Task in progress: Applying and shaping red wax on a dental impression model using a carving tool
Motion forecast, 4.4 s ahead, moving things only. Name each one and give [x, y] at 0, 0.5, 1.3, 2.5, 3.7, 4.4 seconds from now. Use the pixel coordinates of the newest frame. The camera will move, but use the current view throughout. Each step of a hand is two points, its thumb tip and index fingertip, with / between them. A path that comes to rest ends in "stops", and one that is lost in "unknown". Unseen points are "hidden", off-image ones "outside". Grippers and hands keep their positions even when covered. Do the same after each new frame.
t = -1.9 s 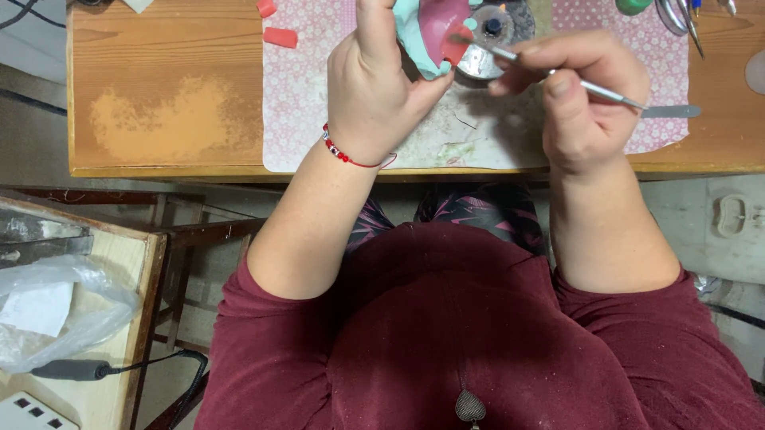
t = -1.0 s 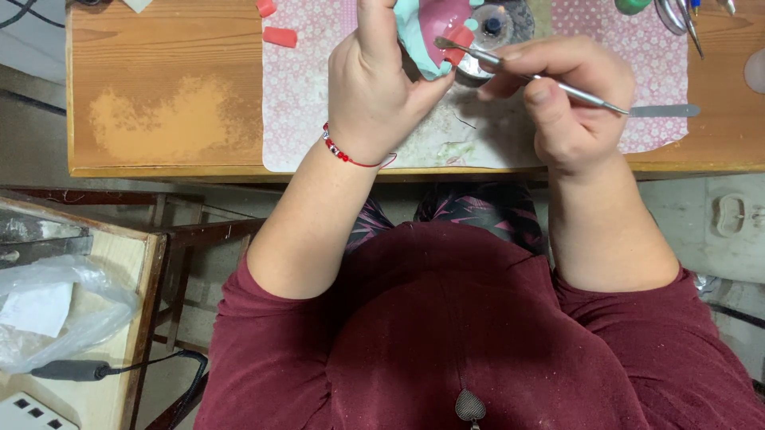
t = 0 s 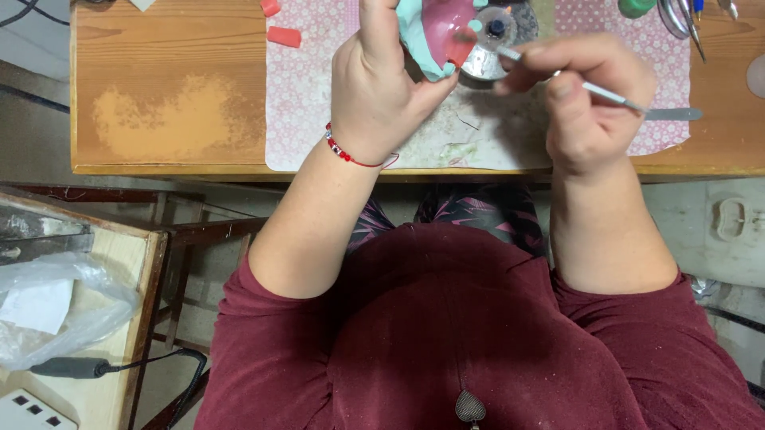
teal dental model with red wax: [435, 31] [436, 32] [436, 30] [413, 16] [461, 63] [425, 28]
metal wax carving tool: [552, 73] [544, 68] [556, 59] [666, 11] [568, 75] [591, 29]
left hand: [449, 65]/outside [450, 64]/outside [451, 65]/outside [448, 49]/outside [453, 142]/[429, 4] [399, 52]/outside
right hand: [553, 80]/[531, 62] [542, 79]/[524, 53] [556, 62]/[539, 40] outside [480, 109]/[553, 83] [591, 13]/[579, 15]

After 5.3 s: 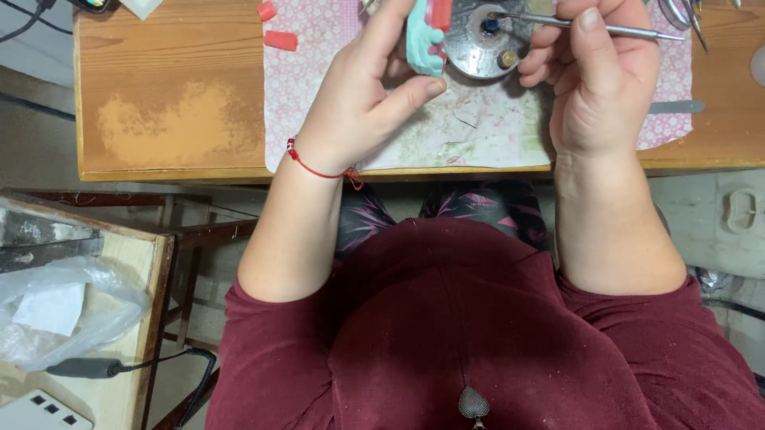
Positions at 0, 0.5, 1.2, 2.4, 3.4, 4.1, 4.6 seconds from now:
teal dental model with red wax: [427, 30] [439, 40] [444, 23] [438, 33] stops
metal wax carving tool: [586, 26] [590, 23] hidden [558, 22] [557, 24] [560, 33] outside
right hand: [585, 10]/[572, 8] [605, 3]/[574, 9] outside [578, 6]/[552, 10] [581, 11]/[545, 13] [580, 23]/[547, 24] outside

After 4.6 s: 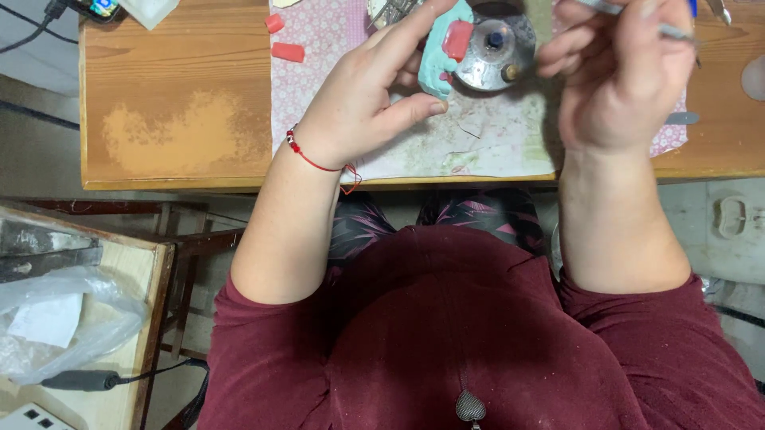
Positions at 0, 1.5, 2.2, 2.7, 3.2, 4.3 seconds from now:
metal wax carving tool: [610, 8] [559, 59] [561, 63] stops
right hand: [634, 5]/[613, 6] [574, 48]/[553, 45] [575, 53]/[553, 50] [575, 55]/[550, 53] [580, 52]/[556, 52] [579, 59]/[548, 52]

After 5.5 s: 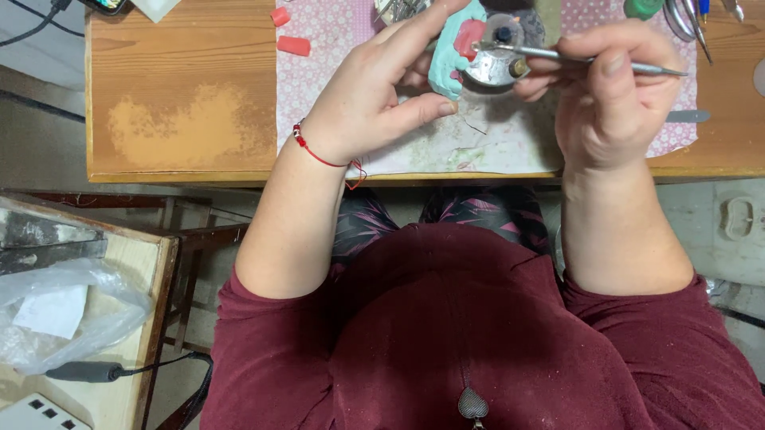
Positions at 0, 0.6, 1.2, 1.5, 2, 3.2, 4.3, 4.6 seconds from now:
teal dental model with red wax: [457, 49] [457, 49] [456, 48] [448, 38] [428, 29] [413, 37] [447, 57] [446, 60]
metal wax carving tool: [578, 60] [580, 48] [594, 56] [679, 9] [685, 24] [572, 66] [592, 53] [597, 55]
left hand: [461, 106]/[460, 6] [460, 105]/[461, 6] [458, 103]/[458, 2] [454, 94]/outside [417, 57]/outside [420, 44]/outside [447, 69]/[440, 24] [445, 72]/[438, 30]
right hand: [608, 49]/[573, 42] [607, 47]/[571, 37] [620, 41]/[583, 33] outside [676, 5]/outside [548, 63]/[546, 46] [610, 40]/[583, 38] [615, 39]/[585, 38]

